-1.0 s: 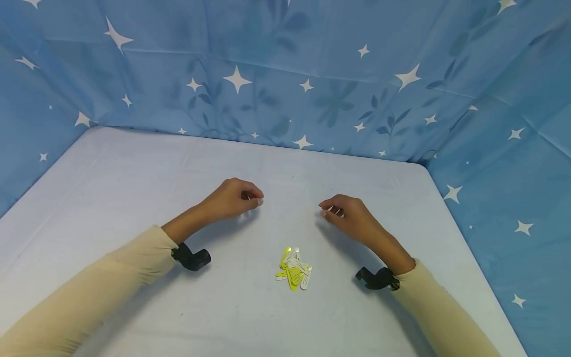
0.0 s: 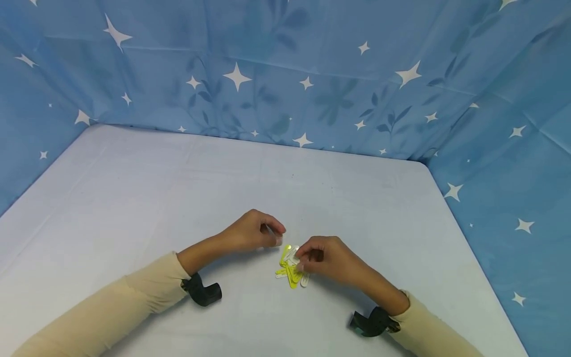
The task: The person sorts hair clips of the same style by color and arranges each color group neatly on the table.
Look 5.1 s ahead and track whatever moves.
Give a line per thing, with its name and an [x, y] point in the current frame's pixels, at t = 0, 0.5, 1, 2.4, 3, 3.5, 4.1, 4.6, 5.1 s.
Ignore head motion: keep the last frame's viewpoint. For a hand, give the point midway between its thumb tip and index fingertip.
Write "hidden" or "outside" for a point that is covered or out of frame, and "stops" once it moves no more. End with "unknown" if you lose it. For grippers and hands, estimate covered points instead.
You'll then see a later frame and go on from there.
yellow snap hair clip: [285, 253] [285, 253] [283, 250] [273, 229] [268, 210] [271, 202] [275, 201] [274, 197] [274, 195]
yellow snap hair clip: hidden [295, 269] [295, 266] [305, 245] [309, 225] [303, 209] [299, 201] [293, 198] [290, 197]
left hand: [285, 240] [291, 249] [289, 253] [280, 223] [274, 206] [277, 198] [279, 196] [278, 192] [278, 190]
right hand: [302, 265] [299, 266] [301, 263] [309, 239] [316, 217] [309, 201] [304, 194] [298, 191] [295, 191]

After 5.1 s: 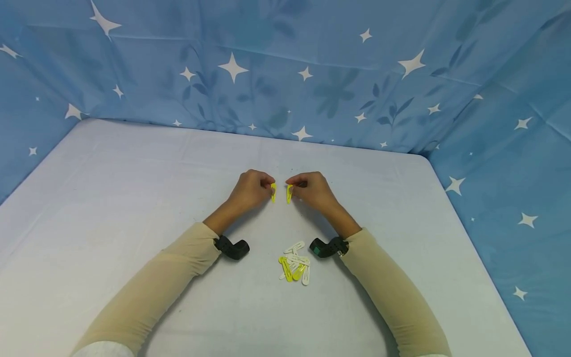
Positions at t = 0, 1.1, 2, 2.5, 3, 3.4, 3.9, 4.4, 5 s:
right hand: [294, 186] [294, 187] [301, 190] [303, 190] [305, 197] [302, 219] [300, 241] [286, 266] [287, 268]

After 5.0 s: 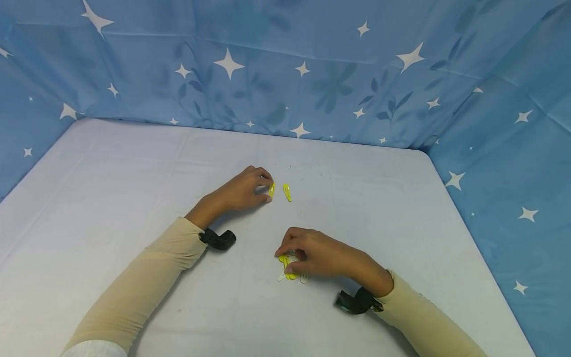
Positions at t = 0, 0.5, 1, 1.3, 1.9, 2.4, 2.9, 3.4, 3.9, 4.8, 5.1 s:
yellow snap hair clip: [285, 264] [288, 262] [289, 267] [286, 267] [289, 262] [290, 249] [290, 236] [294, 230] [298, 227] [298, 217] [306, 208]
right hand: [286, 267] [289, 268] [292, 272] [291, 270] [288, 261] [290, 252] [291, 238] [297, 233] [301, 231] [307, 211] [310, 200]

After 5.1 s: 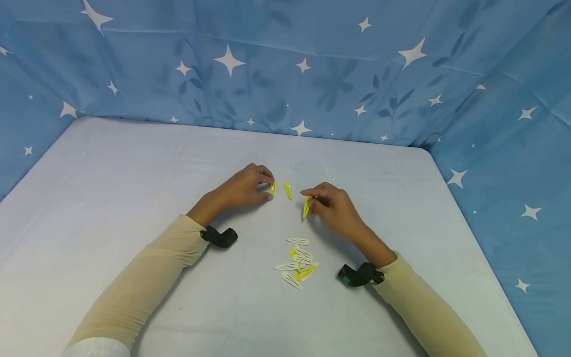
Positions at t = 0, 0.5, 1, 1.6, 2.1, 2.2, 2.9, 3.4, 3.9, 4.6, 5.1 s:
yellow snap hair clip: [307, 206] [305, 196] [300, 191] stops
yellow snap hair clip: [294, 255] [294, 255] [294, 255] [294, 255] [294, 255] [294, 255] [294, 255] [294, 255] [294, 255] [293, 256] [299, 241]
right hand: [311, 198] [309, 188] [303, 183] [301, 183] [302, 183] [302, 182] [300, 209] [294, 242] [296, 253] [299, 251] [298, 235]

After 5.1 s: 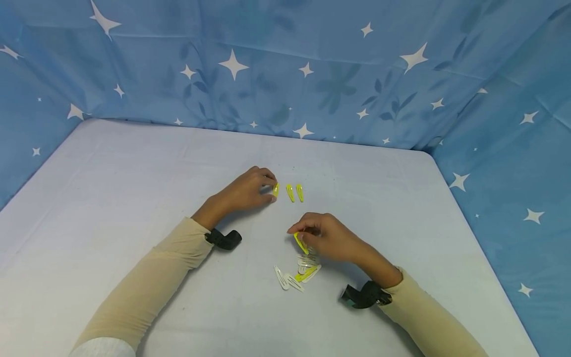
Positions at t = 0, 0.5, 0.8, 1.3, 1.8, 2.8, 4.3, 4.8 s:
yellow snap hair clip: [301, 243] [309, 220] [315, 210] [316, 201] [315, 192] stops
right hand: [300, 237] [310, 214] [316, 205] [319, 194] [318, 185] [314, 186] [315, 187] [317, 190]

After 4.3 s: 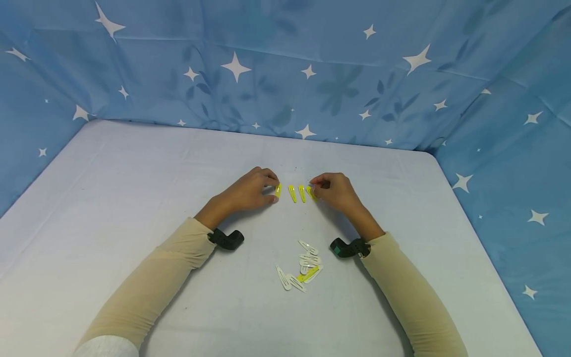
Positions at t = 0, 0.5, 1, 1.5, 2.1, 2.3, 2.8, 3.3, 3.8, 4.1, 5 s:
yellow snap hair clip: [308, 275] [308, 275] [308, 275] [308, 275] [308, 275] [308, 275] [308, 275] [305, 272] [304, 273] [303, 273] [315, 235]
right hand: [317, 188] [319, 191] [319, 192] [317, 215] [314, 250] [313, 262] [308, 275] [307, 277] [307, 278] [307, 276] [317, 233]

